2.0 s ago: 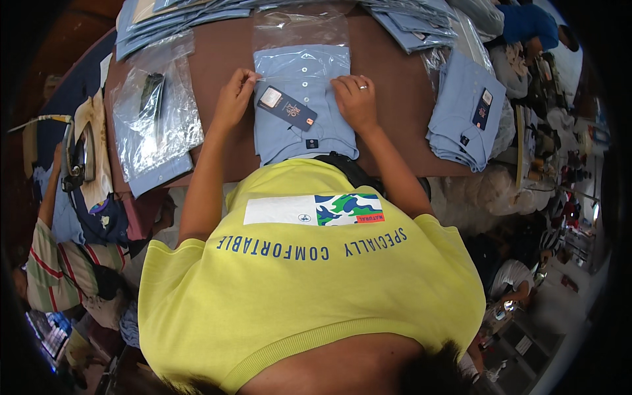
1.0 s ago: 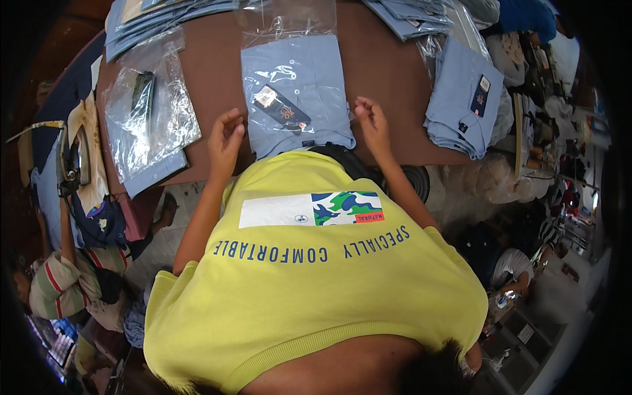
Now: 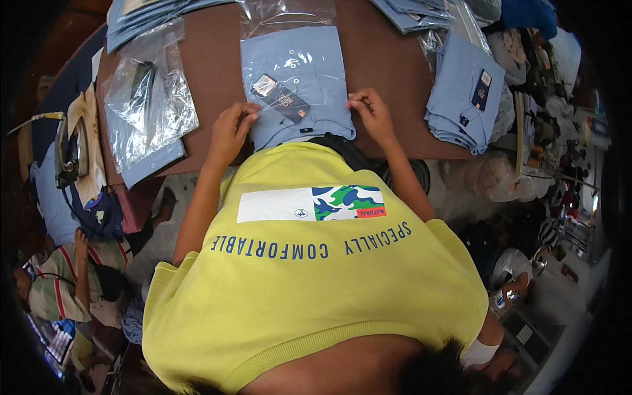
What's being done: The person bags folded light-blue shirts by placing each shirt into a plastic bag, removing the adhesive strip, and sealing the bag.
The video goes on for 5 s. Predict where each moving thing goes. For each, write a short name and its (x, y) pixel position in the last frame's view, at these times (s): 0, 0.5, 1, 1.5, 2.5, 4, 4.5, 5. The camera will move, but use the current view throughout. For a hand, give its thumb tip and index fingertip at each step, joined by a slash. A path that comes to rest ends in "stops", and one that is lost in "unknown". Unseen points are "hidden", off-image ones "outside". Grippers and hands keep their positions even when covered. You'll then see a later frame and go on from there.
folded light-blue shirt with tag: (295, 86) (295, 86) (295, 86) (295, 86) (295, 87) (291, 61) stops
clear plastic bag: (291, 54) (291, 54) (291, 49) (290, 52) (291, 59) (291, 67) (288, 66) (289, 71)
left hand: (256, 115)/(253, 113) (254, 105)/(249, 105) (250, 89)/(252, 90) (254, 107)/(256, 104) (259, 133)/(263, 128) (254, 115)/(258, 109) (256, 106)/(257, 104) (240, 129)/(251, 121)
right hand: (349, 107)/(350, 94) (349, 95)/(349, 90) (323, 121)/(310, 115) (336, 92)/(331, 68) (344, 124)/(345, 118) (337, 110)/(331, 104) (330, 104)/(325, 99) (332, 133)/(334, 128)

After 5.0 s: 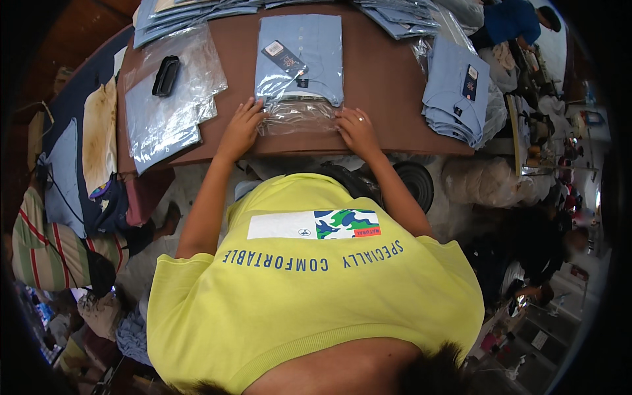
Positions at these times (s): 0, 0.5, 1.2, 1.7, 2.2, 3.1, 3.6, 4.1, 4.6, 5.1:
folded light-blue shirt with tag: (300, 58) (300, 58) (336, 53) (327, 50) (328, 67) (328, 67) (323, 75) (319, 69) (317, 63) (313, 68)
clear plastic bag: (300, 69) (300, 73) (331, 65) (324, 65) (320, 75) (319, 93) (318, 79) (317, 72) (314, 66) (311, 70)
left hand: (254, 123)/(265, 115) (262, 103)/(259, 88) (287, 101)/(290, 105) (289, 123)/(287, 117) (279, 145)/(288, 108) (263, 167)/(285, 132) (271, 101)/(264, 99) (281, 75)/(270, 80) (278, 76)/(268, 74) (279, 85)/(282, 77)
right hand: (338, 129)/(340, 123) (340, 83)/(340, 86) (307, 94)/(304, 73) (311, 83)/(302, 67) (362, 132)/(346, 114) (360, 150)/(345, 136) (363, 110)/(363, 111) (359, 86)/(362, 91) (355, 87)/(358, 87) (353, 84)/(352, 79)

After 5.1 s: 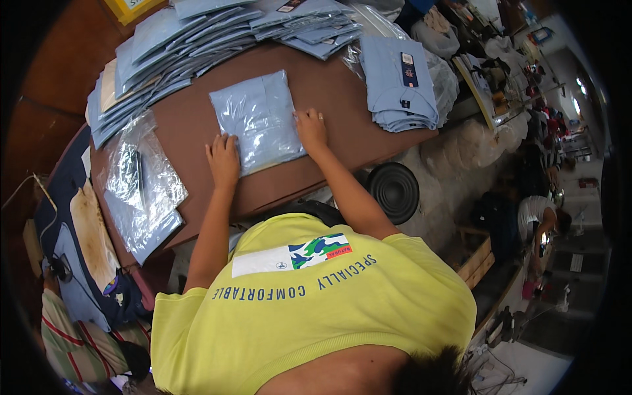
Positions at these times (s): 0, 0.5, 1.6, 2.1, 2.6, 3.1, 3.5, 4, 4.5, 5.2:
folded light-blue shirt with tag: (257, 121) (251, 162) (235, 143) (234, 136) (234, 136) (275, 121) (337, 9) (298, 3) stops
clear plastic bag: (257, 121) (250, 162) (236, 143) (234, 136) (234, 136) (275, 121) (337, 9) (298, 3) stops
left hand: (233, 146)/(233, 138) (243, 189)/(237, 171) (212, 151)/(190, 147) unknown
right hand: (299, 119)/(297, 114) (278, 155)/(288, 144) (245, 144)/(239, 123) (243, 146)/(236, 126) (239, 142)/(234, 123) (294, 120)/(290, 114) (351, 13)/(359, 6) (398, 70)/(408, 63) (416, 103)/(420, 105) (419, 91)/(418, 92)

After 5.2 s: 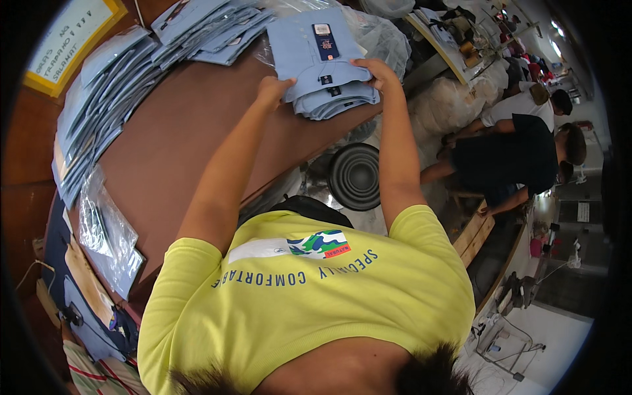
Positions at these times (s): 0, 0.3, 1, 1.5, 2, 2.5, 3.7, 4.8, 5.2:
folded light-blue shirt with tag: (315, 49) (317, 49) (319, 52) (240, 101) (169, 187) stops
clear plastic bag: hidden hidden hidden hidden hidden (108, 230) (112, 223) (123, 181) (139, 166)
small black oblong weight: (97, 221) (97, 221) (97, 221) (97, 221) (97, 221) (97, 221) (97, 221) (96, 246) (99, 249)
left hand: (295, 79)/(287, 82) (295, 74)/(287, 76) (303, 86)/(290, 84) (218, 137)/(212, 134) (171, 230)/(160, 229) (151, 193)/(144, 190) (128, 235)/(125, 223) (109, 246)/(102, 241) (161, 165)/(154, 150)
right hand: (350, 63)/(353, 64) (355, 62)/(355, 58) (357, 68)/(358, 65) (287, 111)/(287, 101) (209, 176)/(207, 156) (188, 138)/(195, 124) (109, 198)/(110, 180) (155, 148)/(147, 150) (176, 147)/(170, 148)

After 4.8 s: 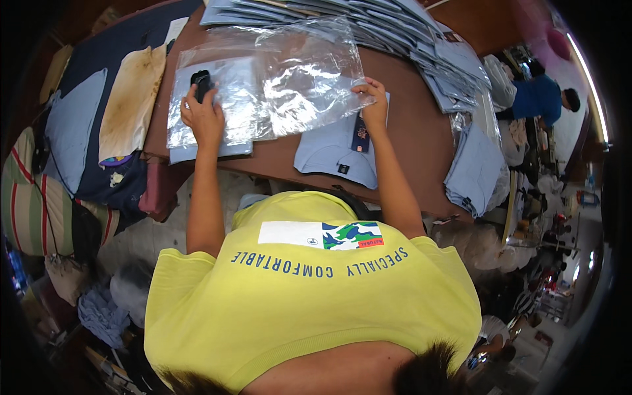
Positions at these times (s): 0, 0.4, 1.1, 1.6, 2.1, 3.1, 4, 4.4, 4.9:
clear plastic bag: (301, 77) (331, 88) (336, 112) (355, 91) (333, 102) (320, 111) (326, 116) (332, 105) (337, 106)
left hand: (213, 103)/(213, 90) (345, 109)/(352, 92) (353, 121)/(356, 108) (349, 112)/(336, 89) (309, 115)/(323, 112) (289, 114)/(300, 109) (308, 127)/(313, 115) (287, 123)/(294, 110) (355, 97)/(354, 70)
right hand: (359, 94)/(354, 89) (384, 119)/(373, 112) (377, 120)/(378, 105) (343, 152)/(333, 140) (328, 139)/(324, 124) (354, 139)/(358, 135) (359, 128)/(361, 119) (384, 137)/(381, 133) (384, 129)/(382, 125)

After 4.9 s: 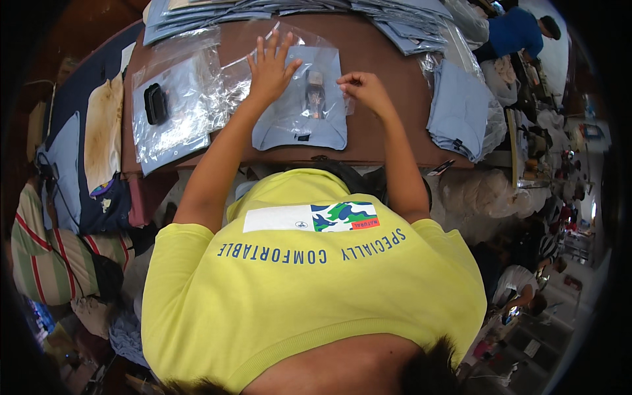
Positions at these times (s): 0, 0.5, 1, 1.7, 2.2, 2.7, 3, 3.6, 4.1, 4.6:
clear plastic bag: (284, 77) (297, 84) (303, 81) (332, 35) (292, 14) (287, 40) (297, 31) (297, 30) (300, 39) (297, 45)
left hand: (299, 63)/(290, 37) (294, 77)/(284, 58) (280, 68)/(263, 56) outside outside (258, 79)/(255, 73) (267, 62)/(266, 58) (263, 58)/(256, 52) (257, 56)/(257, 57) (246, 72)/(243, 67)
right hand: (341, 87)/(339, 83) (361, 110)/(358, 107) (372, 114)/(370, 111) (374, 44)/(380, 42) (352, 26)/(361, 23) (334, 59)/(335, 51) (340, 52)/(347, 46) (336, 61)/(335, 53) (332, 77)/(338, 64) (330, 77)/(334, 63)

